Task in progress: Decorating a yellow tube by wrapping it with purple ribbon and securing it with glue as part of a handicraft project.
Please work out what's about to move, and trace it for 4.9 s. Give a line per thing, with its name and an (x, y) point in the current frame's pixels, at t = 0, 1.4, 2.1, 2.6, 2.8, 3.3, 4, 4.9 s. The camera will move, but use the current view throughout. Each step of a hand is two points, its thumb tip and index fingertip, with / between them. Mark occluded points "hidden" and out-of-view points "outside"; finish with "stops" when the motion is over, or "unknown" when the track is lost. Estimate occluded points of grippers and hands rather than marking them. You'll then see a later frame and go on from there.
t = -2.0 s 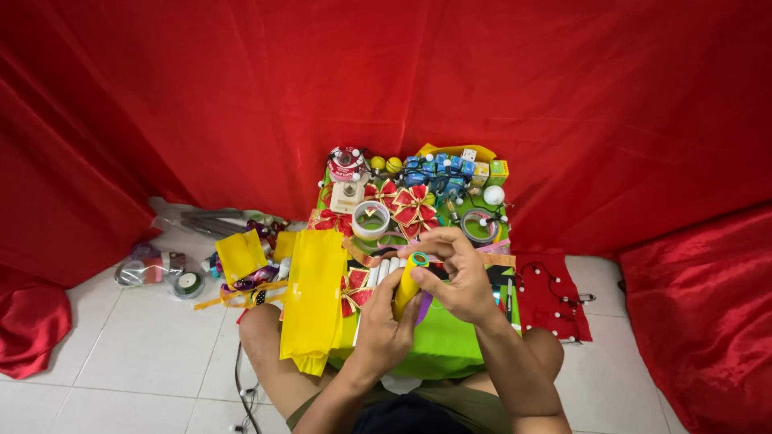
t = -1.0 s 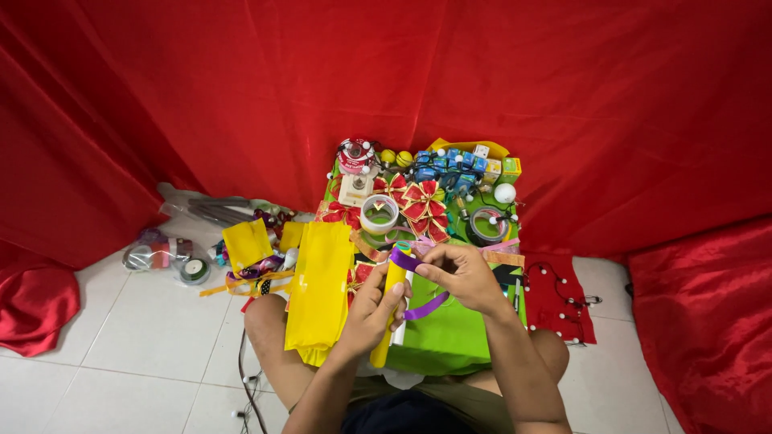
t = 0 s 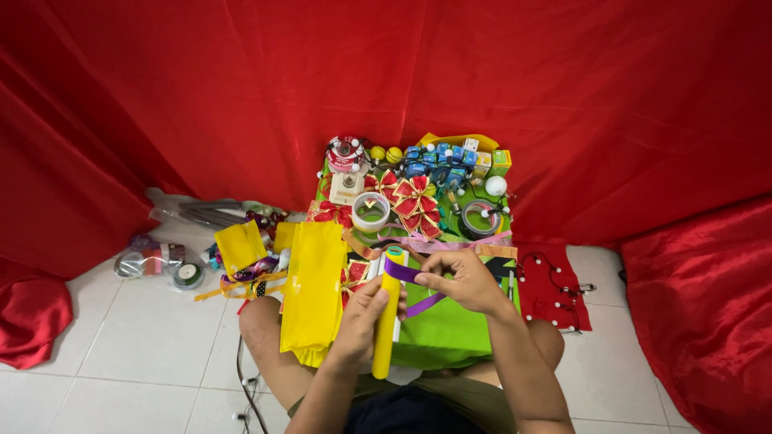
yellow tube: (387, 313) (360, 304) (369, 301) (368, 299) (367, 302) (371, 298) stops
purple ribbon: (413, 276) (429, 304) (430, 298) (426, 294) (426, 294) (412, 284) (404, 288) (403, 289)
left hand: (390, 292)/(402, 284) (350, 283)/(372, 268) (370, 281)/(381, 265) (376, 279)/(378, 262) (379, 285)/(381, 267) (380, 278)/(375, 263) (373, 282)/(372, 268) (375, 285)/(375, 271)
right hand: (416, 279)/(419, 279) (494, 342)/(498, 354) (490, 331)/(494, 337) (486, 326)/(488, 333) (484, 320)/(487, 329) (464, 307)/(467, 314) (456, 308)/(458, 313) (450, 306)/(450, 310)

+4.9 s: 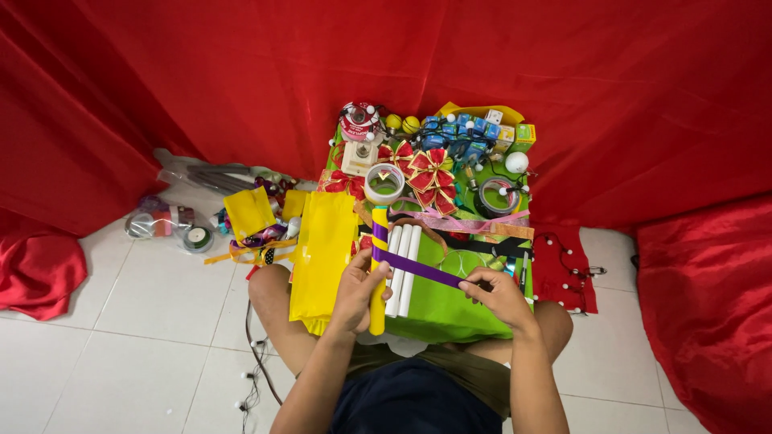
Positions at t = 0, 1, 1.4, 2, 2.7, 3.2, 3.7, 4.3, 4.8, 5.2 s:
yellow tube: (379, 271) (383, 263) (380, 262) (387, 262) (387, 259) (387, 243) (378, 259) (373, 270) (377, 267) (379, 264)
purple ribbon: (414, 266) (409, 266) (401, 264) (404, 264) (398, 263) (380, 228) (368, 253) (365, 264) (368, 262) (371, 259)
left hand: (386, 262)/(386, 248) (386, 263)/(384, 247) (395, 269)/(381, 250) (397, 270)/(391, 252) (396, 261)/(396, 251) (394, 248)/(392, 237) (391, 269)/(391, 250) (388, 278)/(387, 255) (392, 280)/(388, 257) (396, 278)/(390, 253)
right hand: (461, 286)/(461, 290) (457, 286)/(460, 291) (450, 286)/(453, 289) (451, 283)/(454, 288) (441, 283)/(442, 283) (432, 290)/(399, 289) (419, 294)/(407, 282) (422, 297)/(410, 287) (432, 290)/(415, 283) (417, 298)/(417, 283)

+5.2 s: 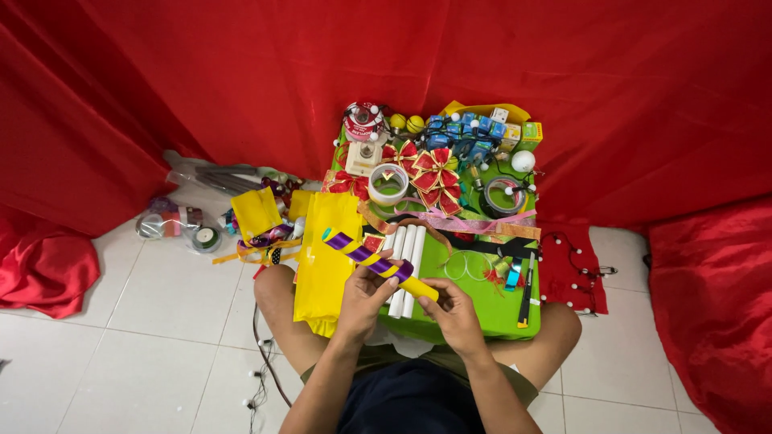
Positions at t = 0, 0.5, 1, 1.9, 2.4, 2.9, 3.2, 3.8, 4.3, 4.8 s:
yellow tube: (381, 265) (382, 275) (382, 275) (380, 263) (379, 265) (383, 268) (382, 268) (387, 279) (389, 285) (392, 293)
purple ribbon: (373, 260) (372, 267) (373, 270) (376, 262) (375, 264) (378, 267) (379, 267) (383, 278) (387, 285) (390, 293)
left hand: (397, 279)/(392, 254) (394, 288)/(393, 258) (394, 288)/(391, 263) (388, 267)/(390, 252) (389, 269)/(390, 253) (392, 271)/(394, 257) (388, 273)/(391, 258) (399, 283)/(400, 267) (405, 290)/(405, 274) (409, 297)/(409, 279)
right hand: (419, 299)/(419, 284) (422, 290)/(435, 269) (420, 274)/(420, 270) (414, 291)/(411, 283) (428, 298)/(426, 283) (427, 305)/(420, 298) (424, 310)/(419, 307) (433, 305)/(435, 303) (436, 292)/(440, 292) (440, 290)/(449, 275)

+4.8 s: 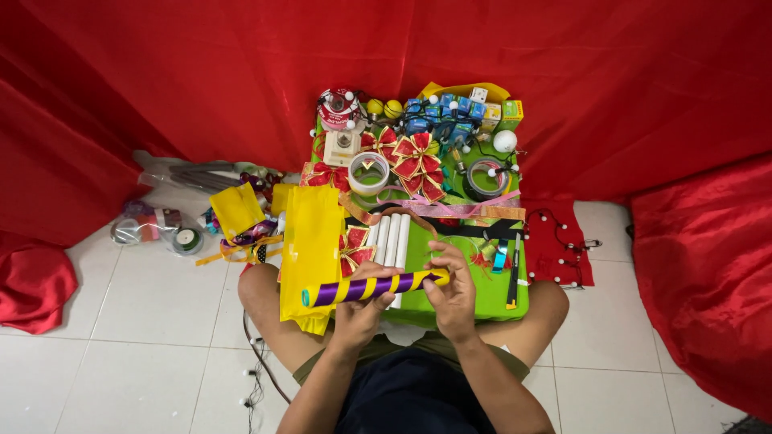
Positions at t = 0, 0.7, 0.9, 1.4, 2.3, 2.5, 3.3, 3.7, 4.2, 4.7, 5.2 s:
yellow tube: (376, 287) (393, 315) (397, 316) (412, 322) (406, 322) (413, 324) (394, 239) (404, 264) (386, 270) stops
purple ribbon: (374, 287) (392, 316) (395, 317) (412, 322) (406, 322) (413, 324) (394, 239) (404, 265) (386, 270) stops
left hand: (394, 290)/(393, 271) (419, 315)/(414, 296) (421, 314)/(417, 298) (424, 322)/(434, 310) (421, 324)/(428, 310) (426, 330)/(434, 313) (393, 255)/(385, 228) (400, 277)/(408, 259) (383, 261)/(378, 239) (374, 258)/(379, 225) (367, 244)/(372, 229)
right hand: (425, 280)/(434, 264) (433, 273)/(427, 251) (434, 268)/(427, 249) (431, 264)/(427, 249) (432, 267)/(423, 258) (435, 270)/(427, 261) (410, 291)/(411, 275) (403, 299)/(407, 279) (401, 302)/(410, 288) (407, 316)/(399, 303) (403, 313)/(404, 297)

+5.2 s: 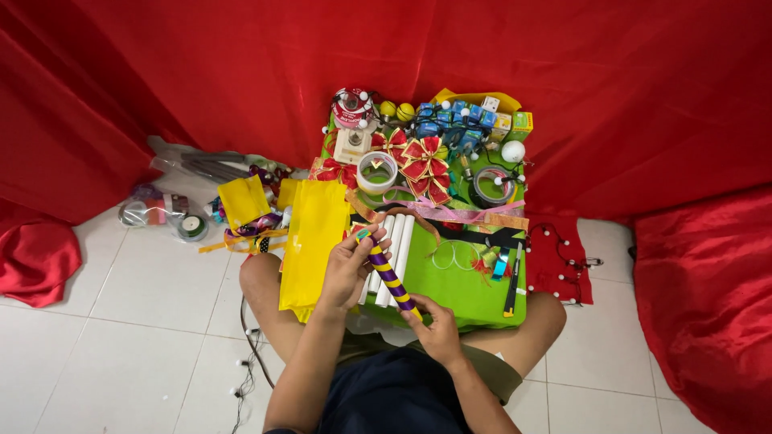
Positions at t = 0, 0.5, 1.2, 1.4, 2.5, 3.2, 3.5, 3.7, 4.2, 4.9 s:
yellow tube: (388, 275) (390, 274) (392, 260) (386, 258) (389, 268) (408, 254) (409, 249) (413, 245) (413, 237) (399, 253)
purple ribbon: (388, 275) (390, 274) (392, 260) (386, 258) (389, 268) (408, 254) (409, 249) (413, 245) (413, 237) (399, 253)
left hand: (371, 241)/(377, 228) (368, 242)/(376, 229) (387, 254)/(388, 236) (375, 250)/(377, 233) (389, 269)/(394, 248) (409, 247)/(415, 233) (414, 238)/(418, 224) (418, 230)/(419, 214) (418, 218)/(421, 202) (376, 233)/(382, 224)
right hand: (401, 313)/(404, 298) (407, 312)/(406, 298) (412, 295)/(407, 283) (408, 291)/(409, 270) (414, 295)/(406, 288) (428, 285)/(419, 277) (426, 278)/(417, 270) (425, 277)/(415, 271) (426, 277)/(415, 270) (426, 284)/(410, 270)

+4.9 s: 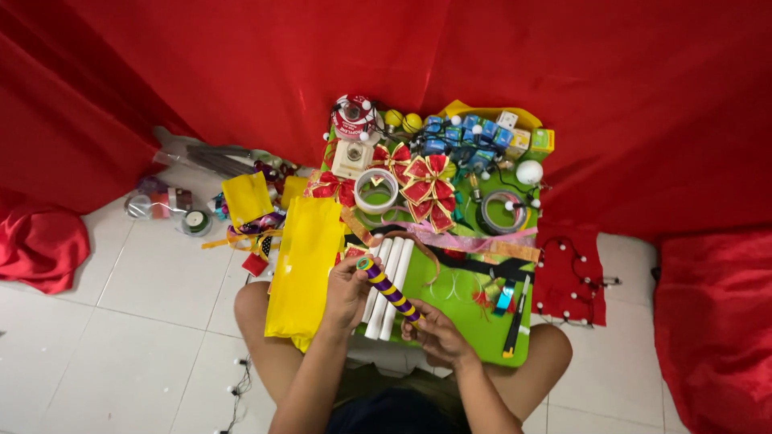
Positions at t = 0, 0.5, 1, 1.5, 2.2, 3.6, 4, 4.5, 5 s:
yellow tube: (390, 291) (376, 322) (392, 310) (363, 300) (388, 307) (395, 313) stops
purple ribbon: (390, 291) (376, 322) (392, 310) (363, 300) (388, 305) (394, 310) stops
small clear plastic piece: hidden hidden hidden hidden hidden hidden hidden (438, 246) (447, 302)
left hand: (363, 275)/(372, 261) (339, 312)/(347, 293) (366, 309)/(379, 274) (356, 291)/(371, 280) (387, 296)/(400, 289) (393, 301)/(407, 295) stops
right hand: (418, 323)/(403, 303) (411, 349)/(401, 335) (409, 352)/(403, 336) (394, 344)/(389, 320) (410, 232)/(408, 219) (402, 201)/(411, 206) (399, 200)/(409, 201) (454, 250)/(456, 263) (463, 314)/(463, 310)

